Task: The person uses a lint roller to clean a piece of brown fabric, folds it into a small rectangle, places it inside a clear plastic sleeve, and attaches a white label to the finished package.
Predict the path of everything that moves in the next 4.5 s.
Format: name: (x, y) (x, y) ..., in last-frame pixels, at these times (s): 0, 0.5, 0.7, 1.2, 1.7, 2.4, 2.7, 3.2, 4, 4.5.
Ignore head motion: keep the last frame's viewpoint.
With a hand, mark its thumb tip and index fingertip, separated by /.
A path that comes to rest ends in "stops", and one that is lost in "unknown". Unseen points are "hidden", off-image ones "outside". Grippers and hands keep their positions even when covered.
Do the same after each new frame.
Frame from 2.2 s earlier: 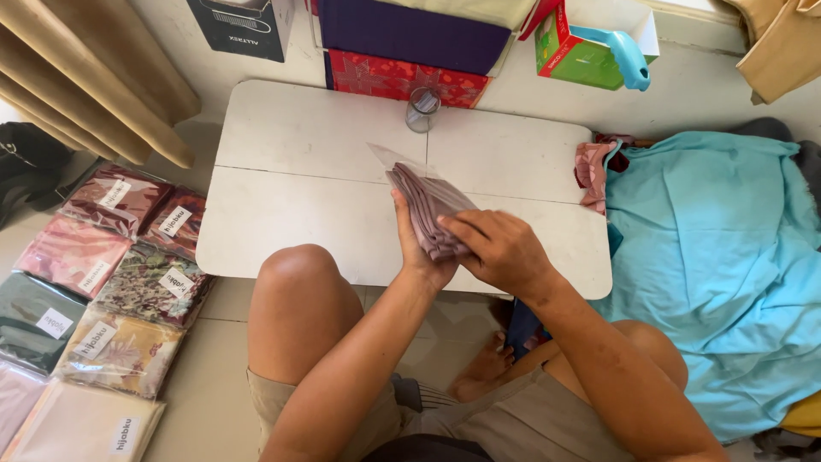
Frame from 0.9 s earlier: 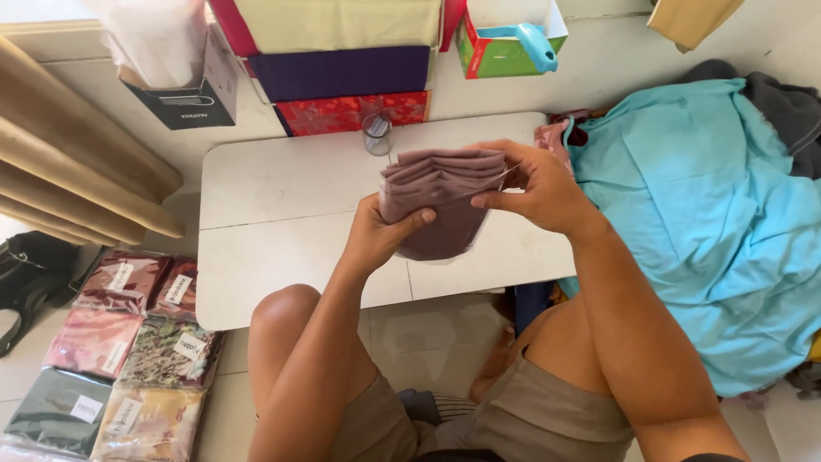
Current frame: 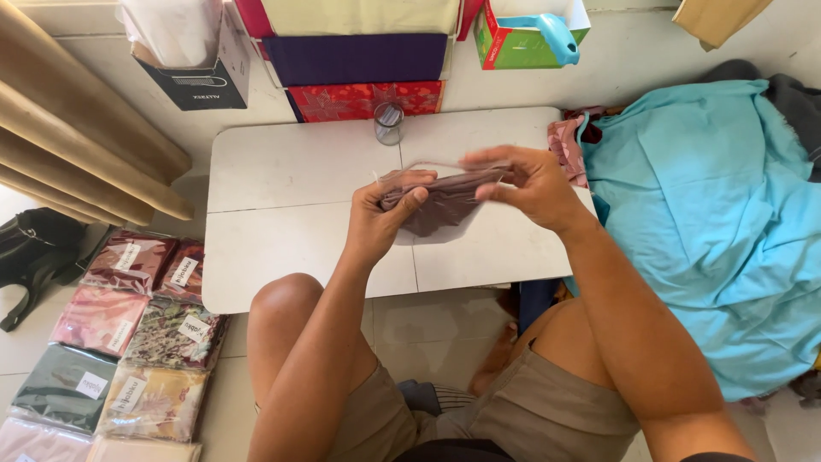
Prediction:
brown fabric in clear plastic sleeve: (440, 203) (399, 234) (407, 211) (390, 222) (388, 234) (388, 234) (388, 234) (383, 228) (388, 237) (385, 241)
white printed label: hidden hidden hidden hidden hidden hidden (409, 160) (486, 176) (450, 211) (433, 210)
left hand: (430, 192)/(433, 182) (380, 156)/(354, 136) (412, 241)/(402, 204) (400, 246)/(393, 227) (412, 235)/(403, 217) (412, 227)/(407, 216) (404, 180)/(387, 159) (412, 201)/(406, 184) (410, 235)/(417, 223) (403, 228)/(410, 214)
right hand: (474, 200)/(468, 156) (433, 207)/(442, 206) (465, 218)/(491, 214) (435, 168)/(431, 156) (392, 120)/(386, 121) (396, 126)/(397, 123) (427, 158)/(425, 148) (488, 173)/(485, 169) (447, 195)/(449, 204) (437, 209)/(439, 204)

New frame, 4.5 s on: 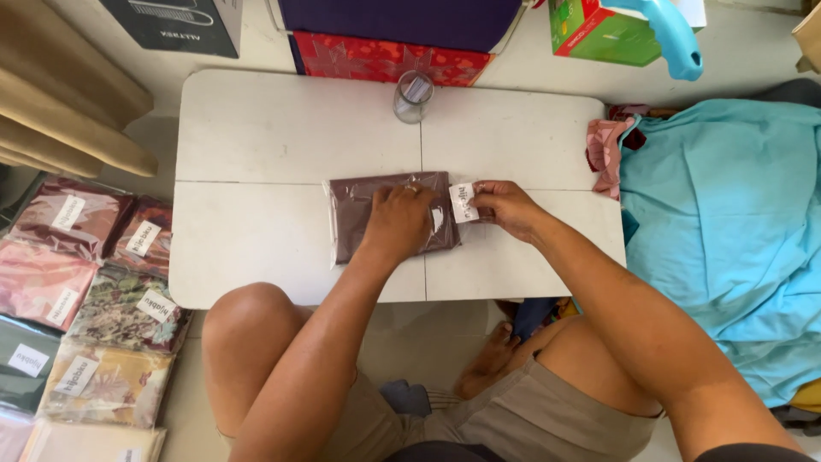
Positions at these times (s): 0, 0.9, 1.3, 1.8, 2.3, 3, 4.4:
brown fabric in clear plastic sleeve: (393, 217) (401, 207) stops
white printed label: (464, 201) (464, 198) (463, 196) (462, 199) (460, 204) (449, 204) (429, 202)
left hand: (422, 215)/(432, 197) (427, 216)/(435, 205) (433, 216)/(436, 208) (420, 212)/(428, 192) (397, 206)/(398, 177) (395, 211)/(390, 180) (395, 217)/(388, 183)
right hand: (468, 200)/(473, 195) (464, 202)/(459, 186) (462, 203)/(456, 187) (466, 201)/(462, 190) (460, 203)/(461, 195) (457, 208)/(459, 198) (449, 205)/(445, 188)

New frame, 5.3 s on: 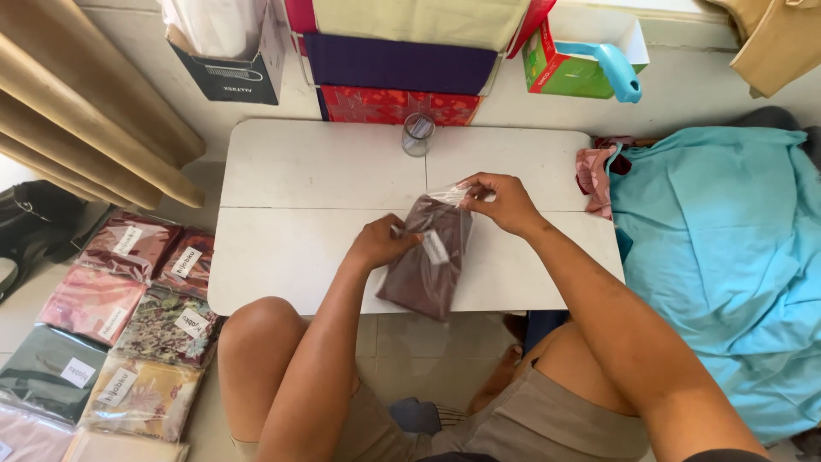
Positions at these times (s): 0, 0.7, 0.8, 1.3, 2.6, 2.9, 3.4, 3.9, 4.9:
brown fabric in clear plastic sleeve: (427, 255) (454, 231) (460, 224) (461, 232) (469, 232) (472, 235) (472, 229) (464, 225) (425, 254)
white printed label: (434, 248) (471, 243) (478, 235) (477, 245) (484, 244) (484, 248) (485, 244) (479, 237) hidden
left hand: (419, 244)/(400, 228) (440, 228)/(440, 208) (443, 225)/(442, 213) (441, 220)/(441, 209) (428, 201)/(384, 163) (436, 204)/(435, 204) (447, 239)/(441, 197) (449, 227)/(440, 204) (410, 223)/(393, 227)
right hand: (464, 207)/(460, 189) (483, 226)/(482, 204) (489, 223)/(488, 204) (499, 215)/(494, 202) (509, 194)/(533, 178) (509, 197)/(527, 195) (515, 197)/(520, 186) (494, 222)/(501, 198) (403, 242)/(415, 201)

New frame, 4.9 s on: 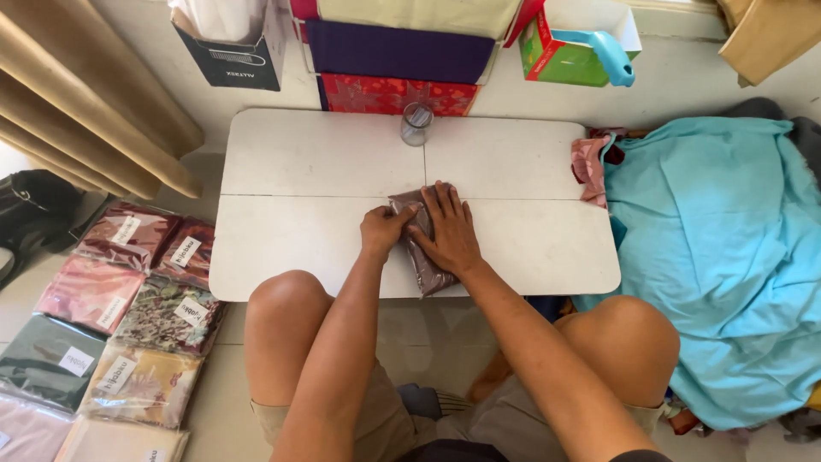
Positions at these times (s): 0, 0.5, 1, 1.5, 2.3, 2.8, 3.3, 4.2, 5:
brown fabric in clear plastic sleeve: (431, 240) (429, 238) (429, 240) (428, 241) (427, 241) (450, 213) (442, 263) (187, 334) (88, 320)
white printed label: hidden hidden hidden hidden hidden hidden hidden (210, 336) (81, 303)
left hand: (415, 211)/(399, 216) (414, 213)/(400, 218) (413, 216)/(402, 223) (412, 218)/(401, 224) (412, 217)/(399, 225) (442, 221)/(430, 211) (437, 307)/(417, 257) (140, 361)/(100, 337) (38, 322)/(51, 326)
right hand: (410, 227)/(422, 187) (412, 225)/(418, 192) (412, 229)/(419, 195) (412, 231)/(419, 196) (409, 231)/(416, 196) (487, 186)/(479, 154) (513, 211)/(485, 148) (202, 269)/(192, 209) (489, 196)/(472, 223)

